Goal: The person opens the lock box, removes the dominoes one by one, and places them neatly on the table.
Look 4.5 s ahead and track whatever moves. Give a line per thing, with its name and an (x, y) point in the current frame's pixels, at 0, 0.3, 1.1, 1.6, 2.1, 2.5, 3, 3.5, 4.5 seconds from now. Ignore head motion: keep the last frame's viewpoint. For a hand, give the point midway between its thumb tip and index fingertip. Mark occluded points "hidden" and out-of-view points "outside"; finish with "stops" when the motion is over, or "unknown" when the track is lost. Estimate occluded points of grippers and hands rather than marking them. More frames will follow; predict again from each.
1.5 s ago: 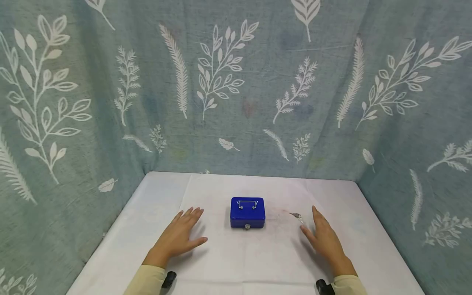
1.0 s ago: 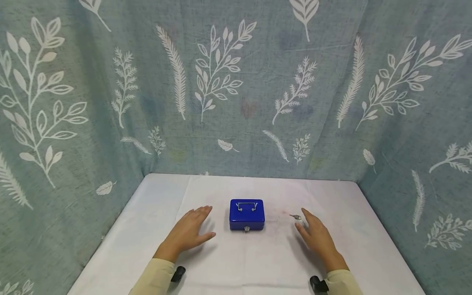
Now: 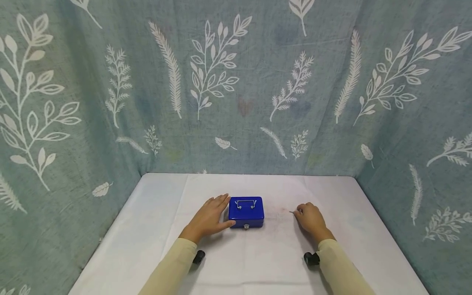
small silver keys on a ring: (294, 212) (293, 214) (291, 215) (291, 213) (285, 218) (275, 224) (264, 229) (256, 231) (251, 228)
right hand: (287, 211) (287, 215) (284, 213) (283, 211) (276, 215) (265, 221) (255, 226) (248, 231) (243, 231)

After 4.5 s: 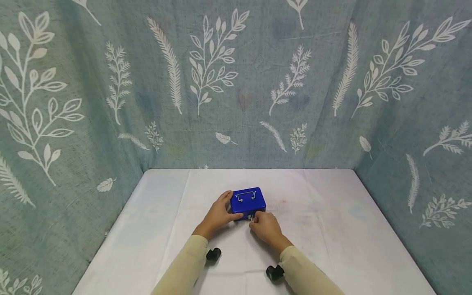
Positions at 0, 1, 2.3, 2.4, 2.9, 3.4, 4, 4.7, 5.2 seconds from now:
right hand: (244, 224) (242, 221) (243, 222) (242, 222) (242, 222) (244, 221) (250, 218) (255, 195) (253, 198)

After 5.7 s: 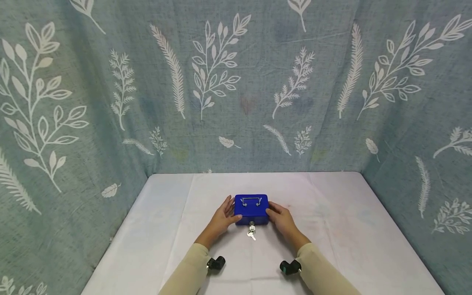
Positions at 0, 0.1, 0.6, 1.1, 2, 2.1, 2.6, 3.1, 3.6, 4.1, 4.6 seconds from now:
left hand: (227, 205) (228, 205) (228, 207) (228, 207) (229, 196) (228, 195) (226, 191) (227, 190) (229, 197) stops
right hand: (258, 205) (258, 205) (257, 206) (257, 206) (257, 196) (257, 194) (258, 190) (258, 191) (257, 196) stops

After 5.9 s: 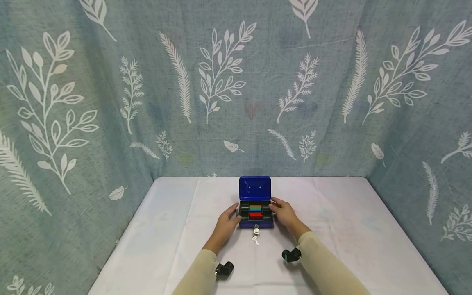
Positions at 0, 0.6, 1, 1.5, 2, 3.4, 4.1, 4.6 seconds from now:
right hand: (261, 201) (261, 200) (259, 201) (252, 204) (246, 205) (245, 205) (245, 202) (250, 198)

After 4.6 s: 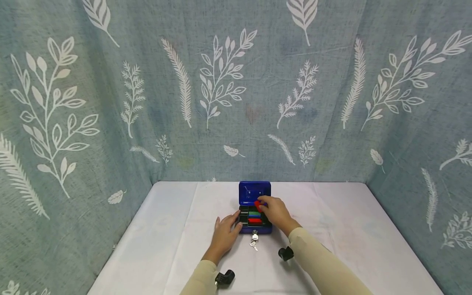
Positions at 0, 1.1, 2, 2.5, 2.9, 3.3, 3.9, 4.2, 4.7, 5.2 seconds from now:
red domino: (258, 206) (266, 205) (274, 207) (278, 211) (281, 212) stops
right hand: (249, 202) (256, 201) (266, 204) (269, 207) (272, 209) stops

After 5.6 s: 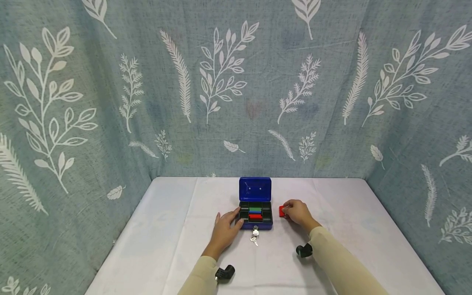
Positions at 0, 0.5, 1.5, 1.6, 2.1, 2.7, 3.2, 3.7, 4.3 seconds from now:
right hand: (274, 208) (275, 207) (272, 203) (270, 203) (261, 202) (252, 202) (249, 203) (244, 205) (244, 206)

